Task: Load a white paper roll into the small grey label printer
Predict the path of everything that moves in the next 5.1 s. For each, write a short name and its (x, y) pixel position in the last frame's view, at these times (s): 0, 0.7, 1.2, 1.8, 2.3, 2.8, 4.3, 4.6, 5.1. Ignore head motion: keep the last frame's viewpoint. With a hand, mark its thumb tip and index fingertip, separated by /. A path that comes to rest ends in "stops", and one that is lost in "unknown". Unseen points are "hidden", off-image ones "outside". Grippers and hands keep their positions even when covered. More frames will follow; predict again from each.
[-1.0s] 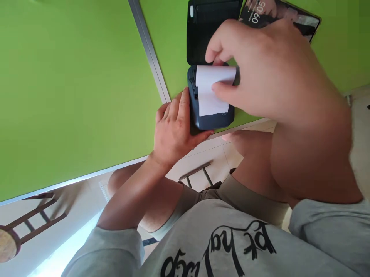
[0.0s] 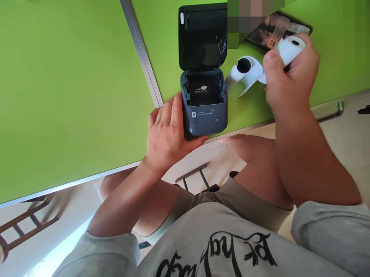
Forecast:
white paper roll with narrow core: (286, 52) (274, 56) stops
white paper roll with wide black core: (242, 71) (242, 71) (244, 70) (245, 75) (239, 74) (208, 77) (207, 100) (207, 100) (210, 114)
left hand: (211, 136)/(185, 92) (210, 137)/(186, 93) (213, 137)/(188, 93) (212, 136)/(188, 93) (213, 137)/(185, 94) (212, 136)/(183, 94) (204, 135)/(200, 109) (203, 135)/(200, 110) (205, 135)/(198, 102)
right hand: (264, 58)/(269, 56) (263, 73)/(275, 46) (237, 80)/(229, 57) (233, 85)/(229, 58) (223, 90)/(235, 45) (205, 84)/(197, 75) (221, 86)/(222, 65) (236, 79)/(251, 34) (205, 94)/(204, 71)

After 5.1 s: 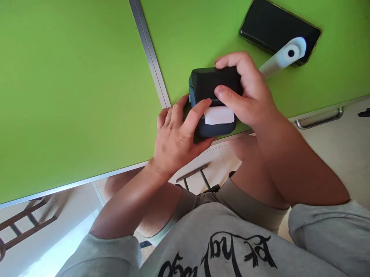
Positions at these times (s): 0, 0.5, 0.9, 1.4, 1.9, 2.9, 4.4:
left hand: (212, 136)/(207, 102) (215, 136)/(200, 91) (220, 137)/(196, 93) (221, 138)/(202, 94) (217, 137)/(196, 94) (220, 138)/(196, 89) (215, 139)/(194, 89)
right hand: (216, 94)/(216, 71) (229, 76)/(219, 74) (243, 73)/(222, 73) (238, 76)/(223, 68) (238, 77)/(228, 65) (257, 55)/(251, 60) unknown

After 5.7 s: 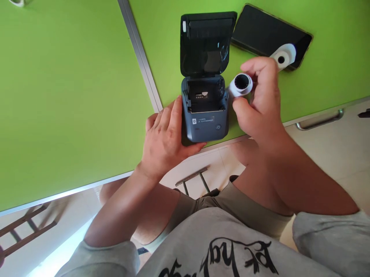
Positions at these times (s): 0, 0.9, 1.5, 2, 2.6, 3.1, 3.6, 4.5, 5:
white paper roll with narrow core: (282, 58) (265, 70) (207, 86) (205, 81) (207, 86) (206, 99) (205, 105) (209, 119) (209, 119)
left hand: (206, 143)/(181, 97) (206, 139)/(179, 97) (207, 140)/(179, 99) (206, 140)/(180, 98) (207, 141)/(179, 98) (207, 141)/(179, 95) (204, 142)/(198, 114) (203, 141)/(198, 109) (200, 141)/(198, 106)
right hand: (232, 98)/(235, 75) (248, 81)/(259, 59) (210, 85)/(193, 77) (205, 84)/(191, 73) (207, 88)/(199, 86) (214, 92)/(201, 96) (231, 85)/(226, 73) (223, 88)/(226, 64) (221, 100)/(223, 51)

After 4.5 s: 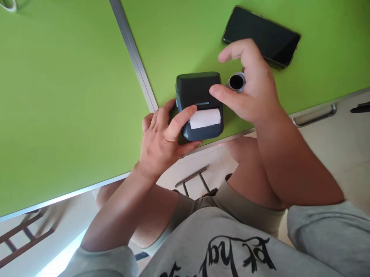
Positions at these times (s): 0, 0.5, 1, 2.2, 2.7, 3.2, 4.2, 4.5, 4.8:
white paper roll with narrow core: (205, 118) (205, 118) (205, 118) (205, 118) (205, 118) hidden hidden (279, 41) (263, 59)
left hand: (200, 140)/(194, 108) (197, 141)/(194, 106) (204, 141)/(184, 93) (207, 146)/(179, 101) (205, 147)/(180, 99) (204, 144)/(181, 99) stops
right hand: (218, 87)/(219, 64) (216, 99)/(217, 51) (210, 97)/(203, 56) (201, 113)/(190, 74) outside/(223, 63) unknown

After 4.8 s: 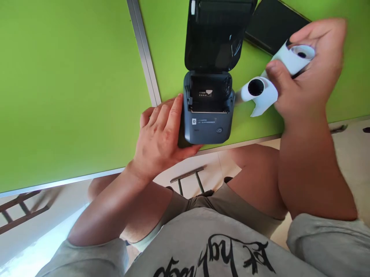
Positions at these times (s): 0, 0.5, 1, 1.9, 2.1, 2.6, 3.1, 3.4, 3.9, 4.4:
white paper roll with narrow core: (291, 60) (297, 64) stops
white paper roll with wide black core: (254, 90) (254, 90) (259, 88) (247, 105) (247, 102) (231, 84) (217, 84) (212, 91) stops
left hand: (207, 146)/(186, 94) (206, 147)/(187, 93) (207, 146)/(187, 95) (210, 148)/(188, 93) (209, 147)/(187, 94) (208, 146)/(185, 95) (206, 146)/(184, 97) (207, 145)/(185, 97) (202, 144)/(192, 94) (200, 141)/(194, 94)
right hand: (272, 74)/(287, 40) (300, 58)/(303, 28) (245, 98)/(247, 71) (231, 112)/(239, 86) (233, 107)/(234, 95) (231, 100)/(236, 73) (216, 89)/(221, 91) (214, 92)/(218, 93) (214, 106)/(216, 102) (212, 95)/(211, 84)

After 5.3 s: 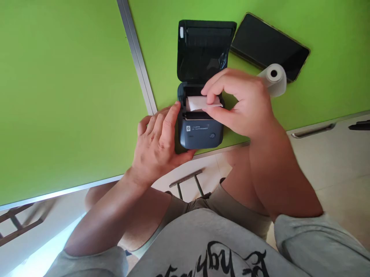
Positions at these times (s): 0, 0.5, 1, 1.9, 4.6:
white paper roll with wide black core: (203, 103) (202, 113) (204, 128) stops
left hand: (198, 147)/(183, 101) (193, 146)/(196, 122) (193, 145)/(197, 123) (192, 146)/(192, 115) (205, 156)/(180, 106)
right hand: (209, 105)/(210, 109) (241, 86)/(229, 102) (247, 68)/(230, 35) (205, 111)/(193, 95) (210, 86)/(209, 92)

